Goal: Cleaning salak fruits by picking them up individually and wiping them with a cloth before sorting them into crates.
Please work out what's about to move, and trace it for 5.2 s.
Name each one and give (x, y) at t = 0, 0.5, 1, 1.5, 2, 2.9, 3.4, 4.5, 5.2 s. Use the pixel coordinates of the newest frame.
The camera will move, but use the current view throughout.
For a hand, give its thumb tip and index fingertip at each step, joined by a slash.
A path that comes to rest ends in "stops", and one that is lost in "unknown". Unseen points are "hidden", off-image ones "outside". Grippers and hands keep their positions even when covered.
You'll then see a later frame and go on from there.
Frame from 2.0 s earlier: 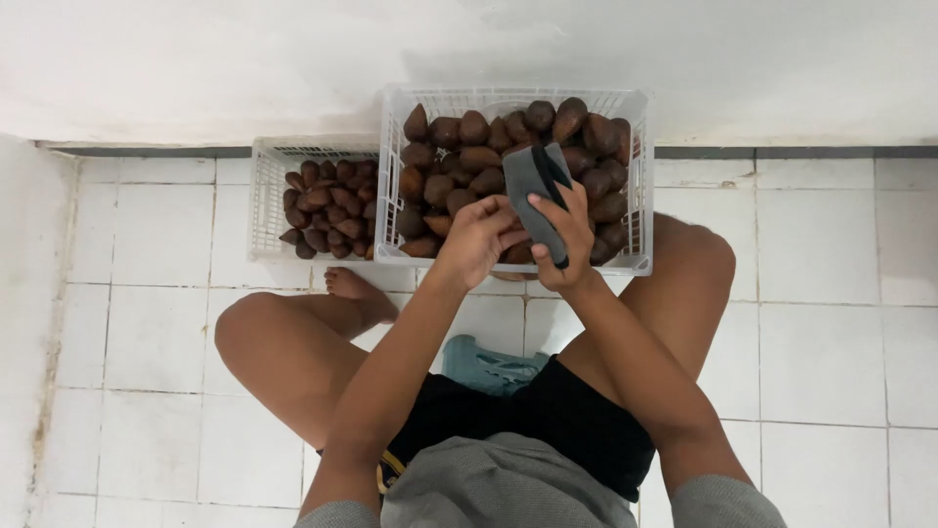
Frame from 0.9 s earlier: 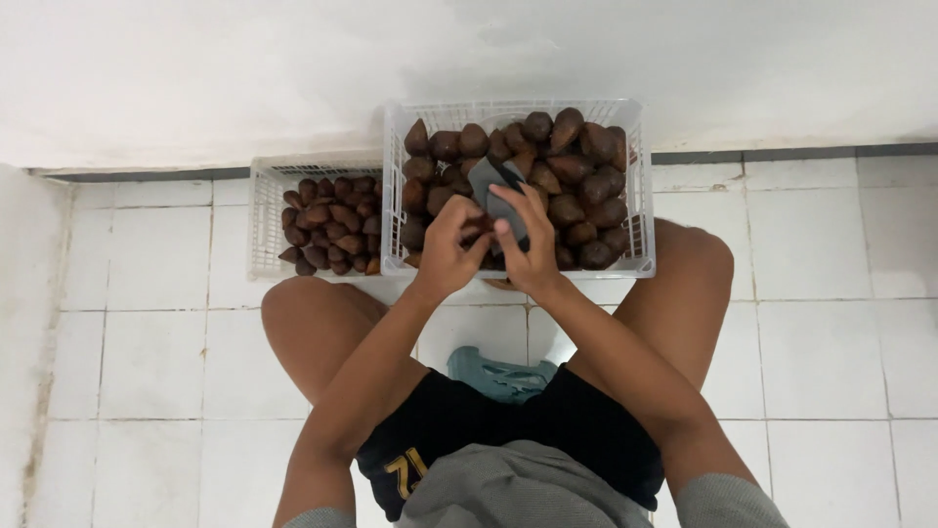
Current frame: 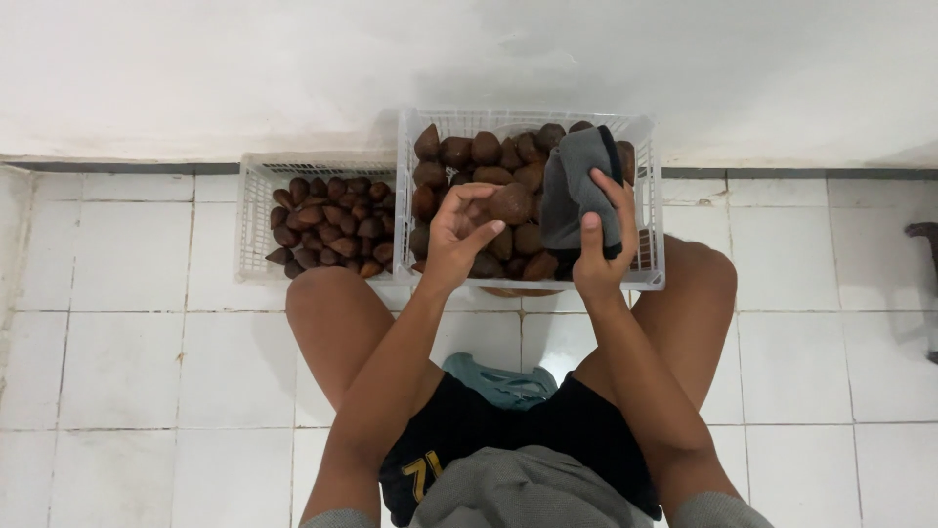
grey cloth with black trim: (580, 191) (543, 208) (558, 226) (555, 230) (555, 229) (546, 232) (548, 237) (553, 243) (571, 224)
brown salak fruit: (509, 204) (501, 215) (503, 226) (500, 222) (509, 234) (508, 242) (511, 244) stops
left hand: (498, 220)/(490, 192) (504, 229)/(504, 191) (502, 237)/(491, 220) (498, 234)/(493, 220) (515, 248)/(507, 220) (518, 258)/(507, 222) (520, 260)/(506, 225) (521, 259)/(519, 229) (513, 245)/(517, 222)
right hand: (594, 212)/(597, 173) (546, 214)/(546, 187) (569, 223)/(566, 197) (562, 229)/(560, 206) (545, 236)/(553, 226) (532, 242)/(541, 224) (538, 237)/(539, 226) (539, 236)/(541, 231) (560, 230)/(565, 214)

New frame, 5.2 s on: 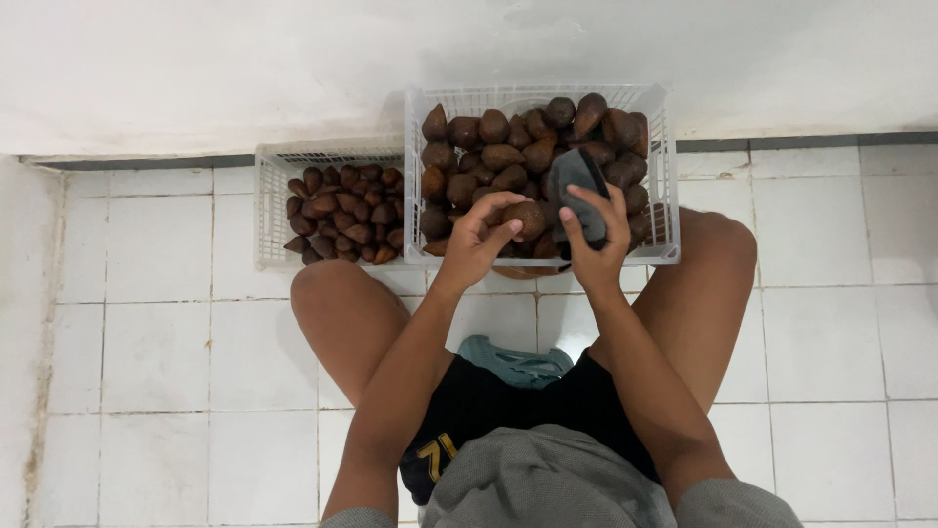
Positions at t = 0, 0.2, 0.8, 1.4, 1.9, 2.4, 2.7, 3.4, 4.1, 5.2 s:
grey cloth with black trim: (577, 197) (569, 198) (565, 198) (566, 197) (559, 199) (575, 195) (559, 197) (564, 205) (555, 212) (543, 208)
left hand: (519, 221)/(523, 197) (521, 222)/(524, 199) (524, 226)/(528, 204) (524, 225)/(528, 202) (526, 230)/(528, 206) (529, 229)/(532, 205) (523, 223)/(524, 201) (517, 214)/(506, 194) (534, 225)/(524, 202) (515, 218)/(521, 218)
right hand: (567, 204)/(571, 186) (548, 218)/(548, 205) (548, 214)/(547, 222) (550, 214)/(549, 218) (546, 220)/(547, 225) (564, 209)/(565, 219) (544, 226)/(549, 191) (570, 221)/(568, 191) (572, 179)/(559, 192) (532, 245)/(536, 209)

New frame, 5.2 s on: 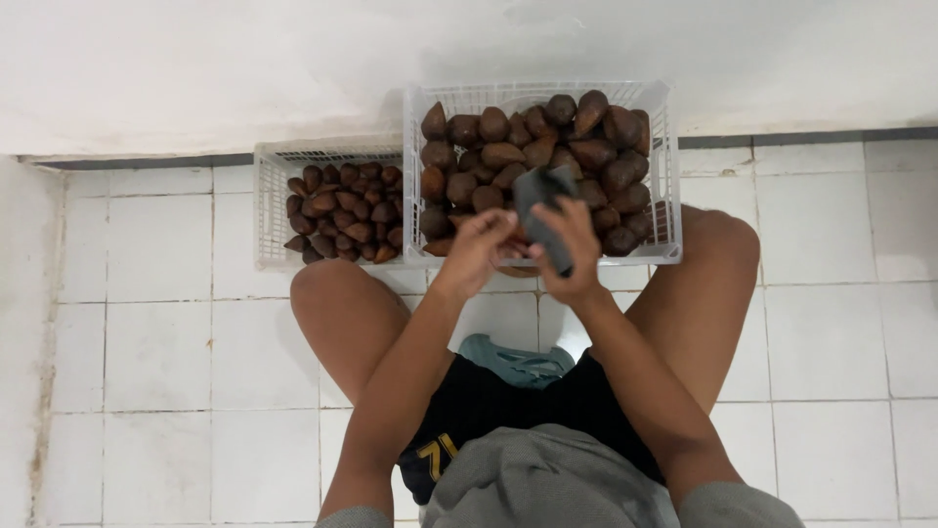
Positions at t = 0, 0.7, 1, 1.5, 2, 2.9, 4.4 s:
grey cloth with black trim: (544, 210) (557, 202) (534, 217) (555, 214) (534, 215) (529, 203) (476, 220)
brown salak fruit: (517, 232) (525, 217) (502, 233) (526, 215) (525, 231) (501, 222) (458, 227)
left hand: (515, 219)/(521, 219) (533, 225)/(522, 204) (526, 240)/(517, 229) (525, 218)/(516, 200) (533, 239)/(536, 232) (517, 225)/(512, 199) (452, 227)/(459, 221)
right hand: (532, 247)/(536, 210) (560, 219)/(554, 191) (519, 242)/(520, 215) (573, 196)/(557, 182) (540, 204)/(528, 196) (522, 221)/(524, 187) (443, 195)/(452, 191)

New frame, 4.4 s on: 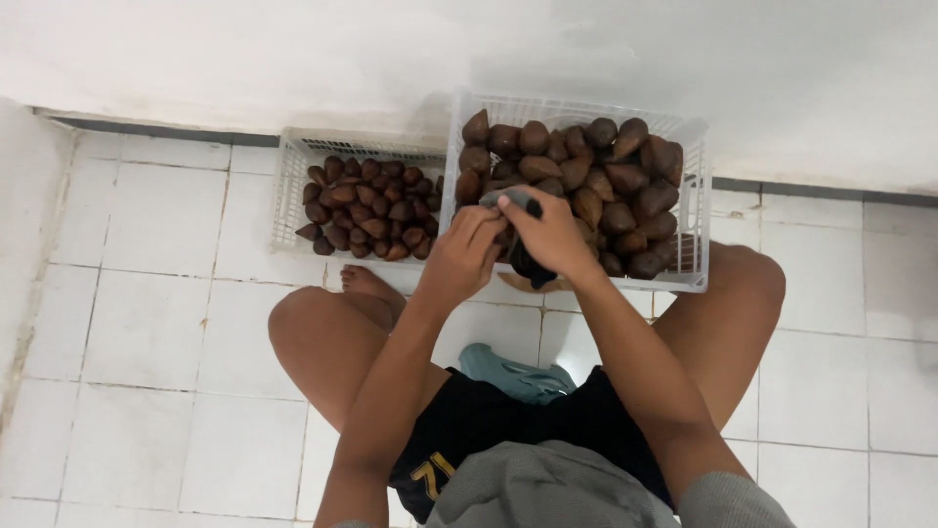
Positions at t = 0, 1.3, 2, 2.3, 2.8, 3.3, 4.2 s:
grey cloth with black trim: (520, 227) (359, 214) (411, 261) (413, 258) (399, 307) (534, 240) (786, 186)
brown salak fruit: (503, 232) (313, 192) hidden hidden hidden hidden hidden
left hand: (498, 231)/(507, 225) (280, 208)/(273, 193) (194, 200)/(211, 184) (177, 189)/(216, 187) (203, 194)/(241, 181) (366, 215)/(373, 195) (579, 219)/(579, 214)
right hand: (493, 198)/(498, 196) (328, 198)/(347, 185) (396, 232)/(422, 246) (405, 234)/(425, 244) (388, 311)/(395, 292) (525, 262)/(525, 233) (784, 172)/(806, 157)

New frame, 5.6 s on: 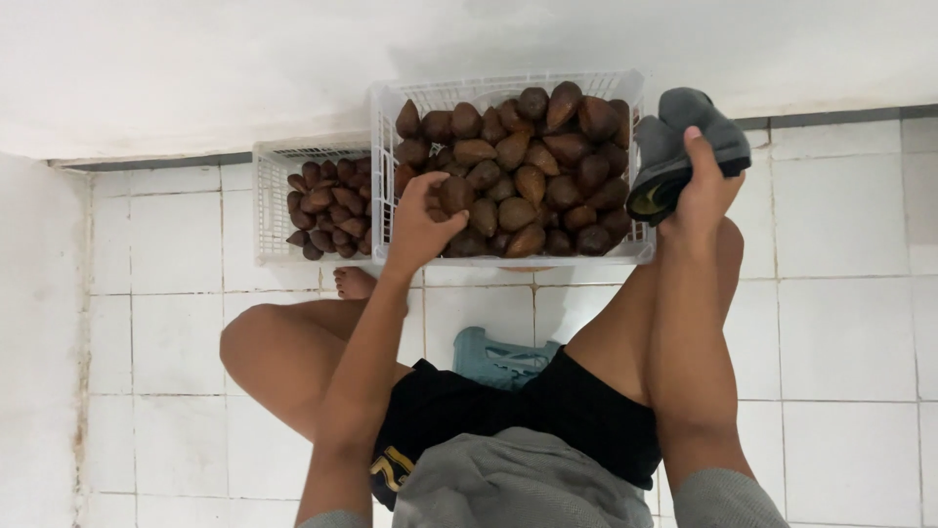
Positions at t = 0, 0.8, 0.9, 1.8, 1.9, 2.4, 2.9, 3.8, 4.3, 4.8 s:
grey cloth with black trim: (680, 151) (414, 183) (411, 189) (451, 183) (427, 183) (416, 194) (443, 197) (428, 183) (411, 182) (453, 196)
brown salak fruit: (456, 194) (404, 216) (406, 198) (407, 180) (408, 191) (397, 216) (415, 193) (421, 200) (401, 199) (410, 198)
left hand: (464, 214)/(446, 176) (427, 213)/(424, 193) (413, 209)/(403, 179) (397, 194)/(388, 174) (419, 205)/(399, 178) (418, 215)/(412, 191) (413, 211)/(393, 182) (410, 208)/(409, 172) (405, 208)/(374, 176) (409, 214)/(379, 184)
right hand: (685, 126)/(699, 121) (396, 205)/(394, 178) (397, 165)/(428, 127) (433, 136)/(462, 138) (418, 179)/(419, 149) (401, 224)/(403, 182) (435, 226)/(445, 182) (444, 136)/(427, 134) (408, 215)/(399, 190) (433, 190)/(436, 183)

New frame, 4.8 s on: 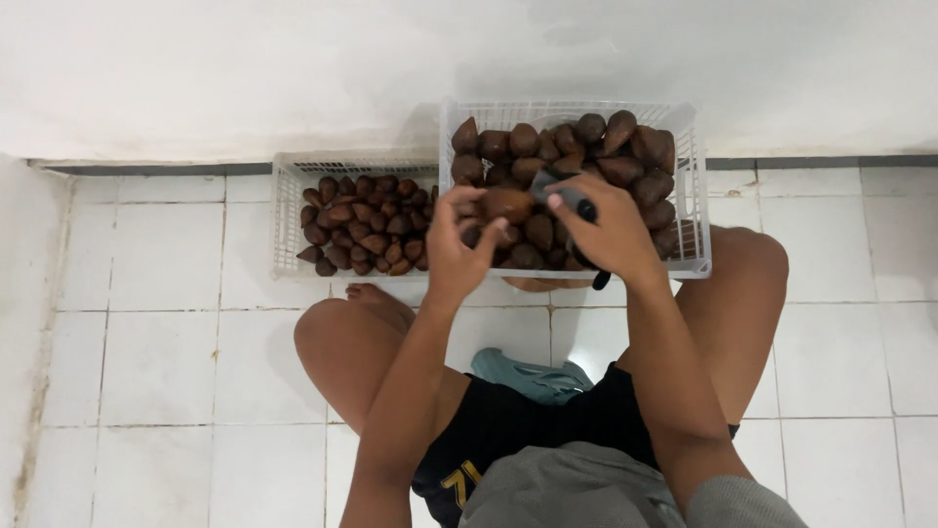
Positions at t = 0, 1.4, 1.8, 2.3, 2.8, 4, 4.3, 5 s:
grey cloth with black trim: (566, 202) (544, 174) (520, 183) (517, 184) (526, 184) (493, 206) (520, 192) (484, 208)
brown salak fruit: (507, 205) (494, 203) (488, 205) (483, 202) (483, 202) (484, 207) (484, 208) hidden
left hand: (505, 221)/(476, 191) (488, 207)/(487, 181) (490, 211)/(491, 192) (485, 210)/(485, 191) (475, 209)/(477, 187) (486, 224)/(482, 195) (477, 215)/(479, 188) (473, 218)/(473, 192)
right hand: (551, 196)/(545, 191) (544, 181)/(538, 149) (521, 196)/(513, 167) (504, 218)/(502, 180) (511, 209)/(511, 170) (474, 242)/(474, 201) (517, 209)/(511, 174) (465, 247)/(464, 203)

